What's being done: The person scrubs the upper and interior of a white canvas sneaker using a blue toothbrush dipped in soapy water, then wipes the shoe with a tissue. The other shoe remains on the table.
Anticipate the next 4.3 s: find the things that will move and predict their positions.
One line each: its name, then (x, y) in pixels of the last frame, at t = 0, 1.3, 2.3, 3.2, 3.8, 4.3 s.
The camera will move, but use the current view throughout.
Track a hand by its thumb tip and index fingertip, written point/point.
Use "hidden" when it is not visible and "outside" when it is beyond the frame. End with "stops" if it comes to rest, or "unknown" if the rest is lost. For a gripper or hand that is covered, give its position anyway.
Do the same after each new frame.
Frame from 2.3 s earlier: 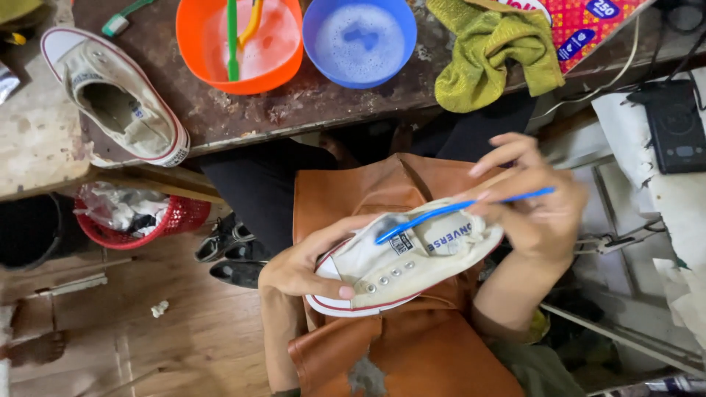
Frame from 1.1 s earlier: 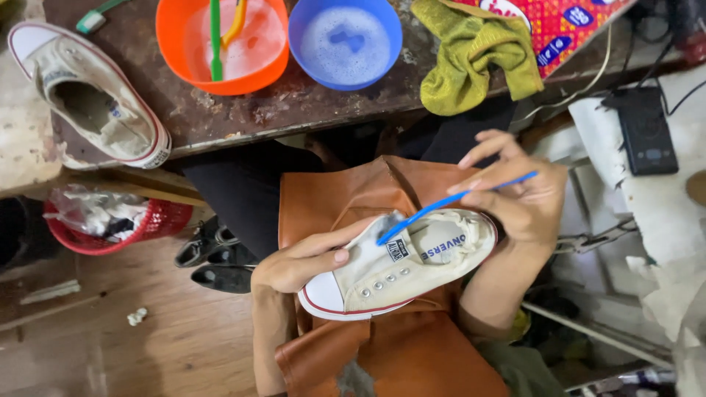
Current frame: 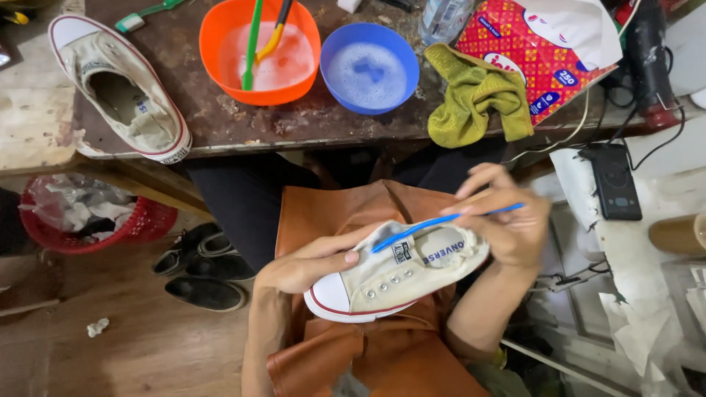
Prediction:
white canvas sneaker: (395, 270) (393, 266) (392, 267) (394, 261) (398, 257) (396, 253)
blue toothbrush: (447, 218) (433, 227) (441, 219) (434, 212) (460, 198) (455, 199)
left hand: (360, 257)/(391, 225) (357, 251)/(387, 218) (359, 273)/(385, 223) (363, 276)/(386, 218) stops
right hand: (451, 224)/(463, 216) (444, 232)/(454, 223) (444, 225)/(455, 218) (442, 212)/(456, 202) (464, 198)/(481, 193) (456, 198)/(474, 190)

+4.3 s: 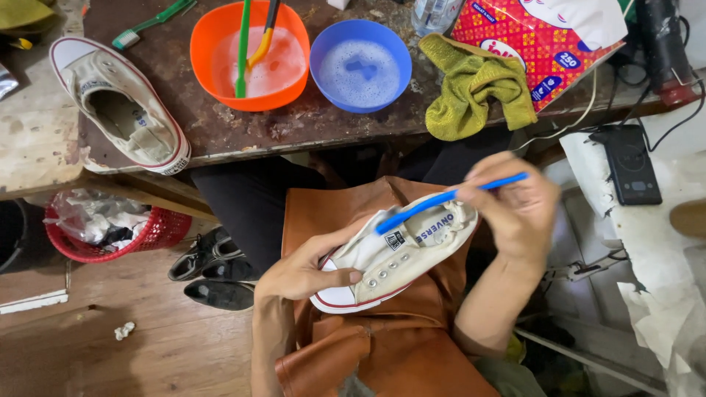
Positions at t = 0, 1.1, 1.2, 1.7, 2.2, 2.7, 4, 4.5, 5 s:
white canvas sneaker: (393, 254) (396, 261) (390, 259) (404, 249) (408, 249) (398, 250) stops
blue toothbrush: (450, 196) (444, 201) (417, 215) (444, 218) (457, 217) (450, 204) (443, 200) (444, 204) (437, 211)
left hand: (362, 277)/(380, 216) (358, 278)/(377, 217) (354, 278)/(372, 216) (376, 274)/(394, 212) (381, 276)/(398, 216) (373, 275)/(389, 211) stops
right hand: (451, 195)/(469, 186) (443, 208)/(456, 195) (431, 216)/(443, 202) (448, 218)/(465, 210) (463, 215)/(477, 212) (457, 205)/(471, 199) (447, 201)/(460, 192) (449, 205)/(463, 197) (446, 210)/(460, 200)

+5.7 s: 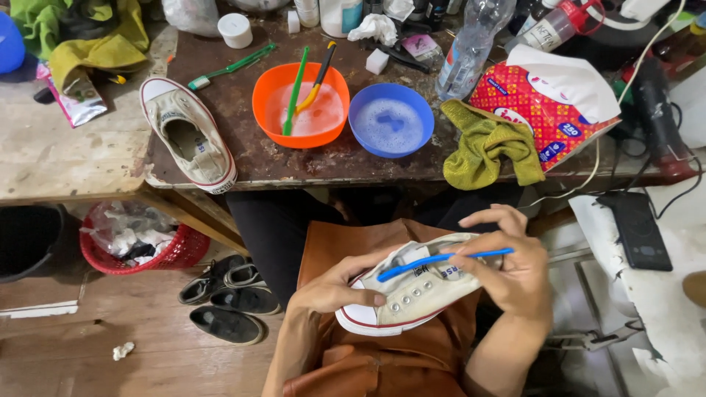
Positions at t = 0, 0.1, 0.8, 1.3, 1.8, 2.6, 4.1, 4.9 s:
white canvas sneaker: (413, 286) (416, 285) (417, 298) (417, 296) (417, 302) (414, 301) (405, 271) (410, 286)
blue toothbrush: (443, 257) (468, 246) (460, 240) (456, 239) (449, 252) (452, 246) (418, 251) (444, 228)
left hand: (386, 301)/(408, 246) (387, 300)/(408, 244) (375, 313)/(405, 260) (375, 311)/(405, 262) (376, 312)/(408, 265) (375, 310)/(404, 261) (383, 305)/(399, 233) (373, 316)/(401, 248)
right hand: (459, 256)/(470, 252) (471, 250)/(482, 246) (462, 241)/(472, 232) (459, 240)/(470, 232) (457, 252)/(465, 242) (454, 249)/(460, 238) (428, 250)/(440, 245) (446, 229)/(457, 221)

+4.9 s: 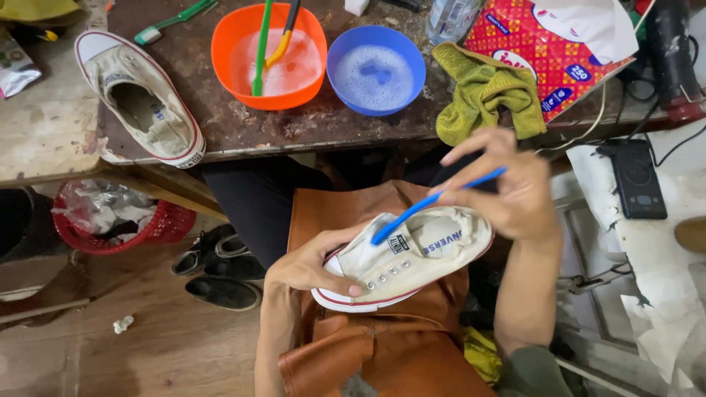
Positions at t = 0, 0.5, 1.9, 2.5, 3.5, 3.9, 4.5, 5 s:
white canvas sneaker: (400, 259) (403, 267) (404, 263) (389, 245) (388, 264) (376, 251) (375, 246) (382, 243)
blue toothbrush: (437, 197) (439, 189) (431, 198) (395, 221) (402, 215) (390, 37) (323, 46) (322, 57)
left hand: (363, 293)/(390, 219) (360, 302)/(390, 236) (364, 297)/(392, 229) (365, 282)/(381, 205) (344, 294)/(378, 230) (336, 292)/(364, 218) (337, 286)/(358, 216) (354, 280)/(368, 214)
right hand: (439, 197)/(451, 188) (442, 188)/(454, 176) (431, 193)/(445, 184) (406, 216)/(418, 208) (406, 205)/(416, 200) (387, 27)/(406, 15) (325, 26)/(334, 30) outside

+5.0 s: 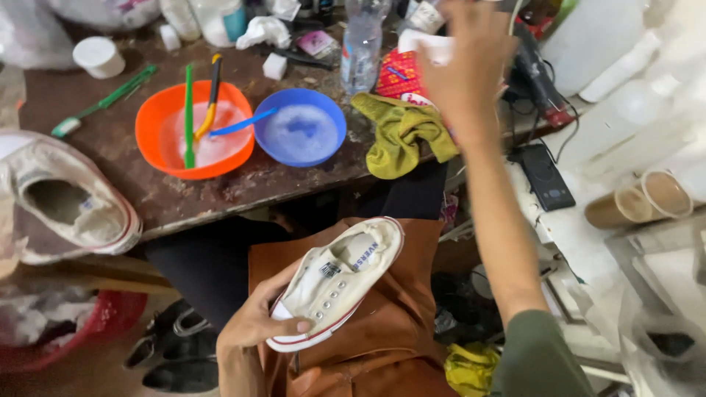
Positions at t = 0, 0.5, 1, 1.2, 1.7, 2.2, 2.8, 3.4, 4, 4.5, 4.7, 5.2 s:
white canvas sneaker: (335, 283) (341, 281) (346, 283) (349, 283) (352, 266) (352, 281) (316, 327) (340, 320) (351, 271) stops
white paper tissue: (425, 46) (465, 24) (415, 120) (426, 122) (483, 86) (260, 288) (287, 305) (313, 316) (314, 284) (314, 276) (315, 279) (298, 282)
left hand: (313, 328)/(317, 258) (319, 324)/(323, 254) (323, 324)/(328, 255) (326, 323)/(328, 255) (332, 313)/(328, 242) (293, 328)/(274, 262) (279, 331)/(262, 252) (318, 324)/(314, 301) (333, 292)/(310, 257) (313, 268)/(306, 287) (325, 293)/(308, 276) (289, 283)/(285, 279)
right hand: (414, 44)/(437, 15) (513, 16)/outside (443, 98)/(438, 86) (456, 87)/(442, 75) (489, 148)/(480, 146) (331, 291)/(300, 292) (327, 292)/(311, 295) (348, 297)/(348, 258) (381, 241)/(355, 223) (371, 241)/(364, 225) stops

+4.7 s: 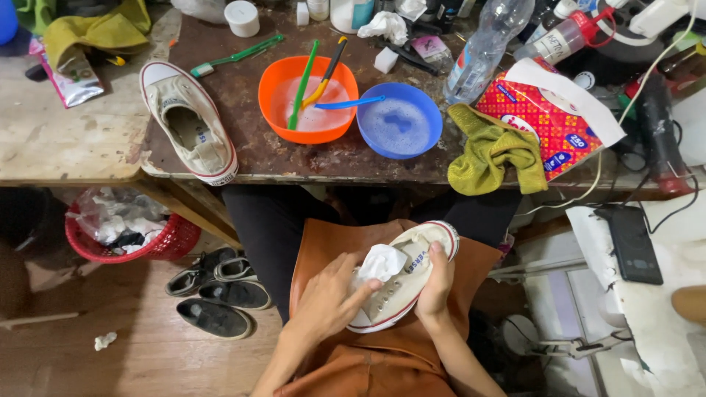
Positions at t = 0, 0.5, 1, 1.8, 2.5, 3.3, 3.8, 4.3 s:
white canvas sneaker: (403, 277) (399, 274) (403, 278) (401, 279) (412, 268) (415, 263) (418, 269) (419, 270)
white paper tissue: (381, 265) (371, 263) (385, 273) (380, 276) (389, 257) (353, 253) (380, 248) (380, 252)
left hand: (378, 282)/(364, 261) (353, 260)/(351, 255) (377, 250)/(362, 266) (361, 253)/(359, 273) (388, 276)/(381, 241) (339, 260)/(345, 237) (384, 259)/(370, 268) (380, 260)/(376, 235)
right hand: (430, 244)/(425, 232) (432, 244)/(426, 231) (417, 251)/(417, 229) (432, 261)/(425, 234) (450, 241)/(435, 224) (461, 237)/(440, 219) stops

